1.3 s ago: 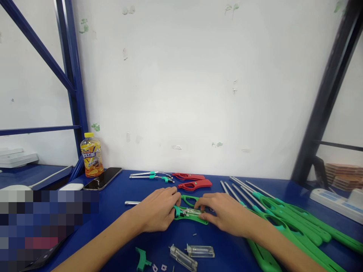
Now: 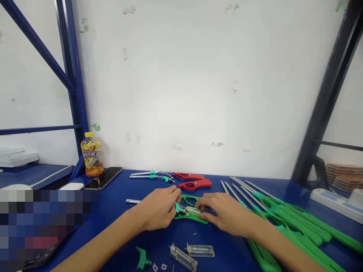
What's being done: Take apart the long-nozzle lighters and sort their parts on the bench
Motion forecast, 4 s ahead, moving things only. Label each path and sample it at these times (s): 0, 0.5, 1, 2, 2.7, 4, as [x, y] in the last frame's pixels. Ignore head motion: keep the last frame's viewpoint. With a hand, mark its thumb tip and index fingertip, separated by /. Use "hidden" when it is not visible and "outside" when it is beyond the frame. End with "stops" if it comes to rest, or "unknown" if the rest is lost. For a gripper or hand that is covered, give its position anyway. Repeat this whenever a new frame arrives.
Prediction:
teal plastic trigger: [178, 208] [178, 205] [180, 205] [183, 230] stops
clear fuel tank: [193, 211] [193, 211] [193, 211] [193, 210] [192, 204] [192, 203]
left hand: [171, 206]/[177, 206] [173, 202]/[179, 203] [176, 202]/[181, 204] [182, 203]/[183, 204] [172, 201]/[181, 205] [182, 203]/[186, 203]
right hand: [200, 215]/[198, 213] [200, 215]/[197, 213] [200, 216]/[197, 213] [197, 212]/[196, 212] [197, 207]/[194, 206] [199, 201]/[192, 199]

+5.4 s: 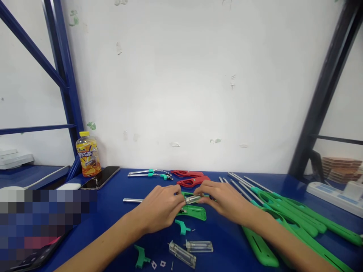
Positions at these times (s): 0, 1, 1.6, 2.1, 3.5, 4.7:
green lighter casing half (inner side): [192, 213] [186, 211] [186, 208] [185, 206] [180, 206] [184, 204]
clear fuel tank: [193, 199] [211, 229] [212, 232] stops
metal nozzle with igniter wires: [140, 201] [133, 200] [135, 198] [140, 190] [143, 179] [145, 180]
left hand: [182, 203]/[181, 209] [162, 209]/[171, 201] [159, 201]/[171, 198] [158, 192]/[168, 193] [151, 184]/[157, 180] [166, 188]/[162, 193]
right hand: [199, 199]/[195, 197] [211, 234]/[219, 229] [197, 216]/[195, 207] [199, 216]/[197, 207] [198, 212]/[195, 206] [207, 198]/[194, 189]

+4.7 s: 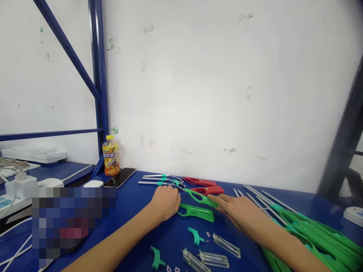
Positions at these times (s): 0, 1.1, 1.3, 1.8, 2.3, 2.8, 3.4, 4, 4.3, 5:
green lighter casing half (inner side): [196, 212] [199, 211] [200, 212] [202, 212] [204, 211] [208, 207] [208, 208] [203, 197] [203, 196] [206, 196]
green lighter casing half (cover): [203, 199] [199, 207] [200, 208] [202, 208] [204, 207] [208, 204] [209, 205] [204, 195] [203, 193] [206, 193]
green long-nozzle lighter: [271, 257] [271, 257] [271, 257] [271, 257] [271, 257] [271, 257] [271, 257] [271, 257] [271, 257] [260, 233]
left hand: [179, 194]/[174, 198] [180, 204]/[185, 202] [180, 204]/[185, 203] [180, 204]/[184, 202] [181, 202]/[188, 195] [181, 198]/[185, 198] [183, 201]/[186, 205] [178, 193]/[181, 198] [165, 193]/[166, 185] [165, 193]/[167, 184]
right hand: [221, 208]/[208, 198] [215, 214]/[204, 204] [214, 217]/[206, 205] [213, 214]/[206, 204] [216, 214]/[210, 206] [223, 197]/[227, 200] [216, 216]/[217, 216] [215, 210]/[206, 200] [215, 210]/[207, 200] [238, 196]/[241, 197]

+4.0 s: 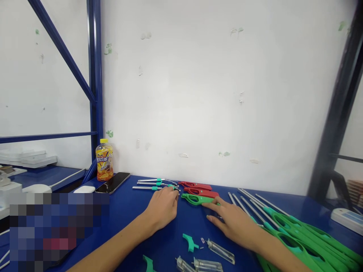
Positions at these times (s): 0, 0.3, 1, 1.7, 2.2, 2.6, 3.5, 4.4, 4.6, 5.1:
green long-nozzle lighter: [263, 260] [263, 260] [254, 237] [244, 224] [208, 206] [200, 199] [194, 204] [192, 210] stops
small screwdriver: hidden hidden hidden hidden hidden hidden [231, 189] [221, 193] stops
left hand: [173, 198]/[176, 203] [160, 198]/[161, 190] [160, 198]/[162, 189] [170, 190]/[176, 175] [170, 194]/[180, 194] [183, 202]/[187, 196] [183, 211]/[185, 202] [186, 217]/[185, 208] stops
right hand: [210, 215]/[201, 205] [210, 215]/[202, 205] [233, 200]/[236, 201] [220, 192]/[223, 195] [206, 215]/[208, 204] [207, 212]/[215, 211] [226, 177]/[221, 174] [217, 184]/[217, 182] [219, 183]/[218, 181] [221, 181]/[218, 181]

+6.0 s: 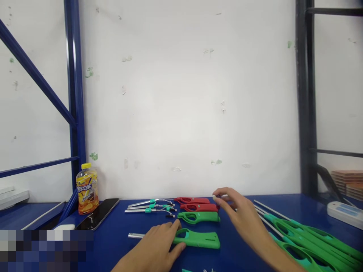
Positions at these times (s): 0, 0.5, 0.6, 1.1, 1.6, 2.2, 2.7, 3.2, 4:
green long-nozzle lighter: [188, 237] [188, 238] [188, 238] [188, 237] [188, 238] [190, 238] [189, 238] [185, 220] [192, 222]
small screwdriver: [218, 210] [217, 214] [217, 214] [217, 213] [216, 214] [217, 216] [217, 213] [257, 265] [245, 254]
left hand: [185, 245]/[183, 236] [184, 248]/[183, 237] [184, 248]/[182, 235] [184, 247]/[182, 237] [184, 246]/[184, 234] [186, 244]/[184, 232] [186, 244]/[183, 235] [177, 227]/[177, 213] [182, 229]/[177, 245]
right hand: [216, 197]/[214, 197] [215, 196]/[213, 194] [216, 196]/[213, 194] [216, 197]/[214, 194] [213, 198]/[211, 198] [215, 197]/[212, 201] [217, 195]/[210, 193] [217, 228]/[217, 232] [212, 217]/[207, 216]

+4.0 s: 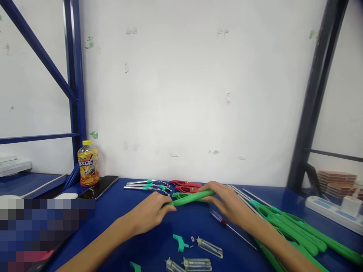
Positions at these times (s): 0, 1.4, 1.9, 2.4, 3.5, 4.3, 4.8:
green long-nozzle lighter: [185, 199] [184, 216] stops
green lighter casing half (cover): hidden hidden hidden [188, 207] [187, 207] [191, 197] [186, 187]
left hand: [176, 204]/[170, 216] [173, 215]/[174, 216] [173, 214]/[172, 214] [171, 214]/[170, 214] [162, 195]/[169, 197] [171, 197]/[173, 200] [166, 193]/[168, 199]
right hand: [204, 196]/[199, 195] [193, 227]/[192, 215] [193, 228]/[191, 215] [193, 216]/[191, 207] [192, 220]/[189, 205] [200, 199]/[197, 198] [205, 196]/[208, 196]

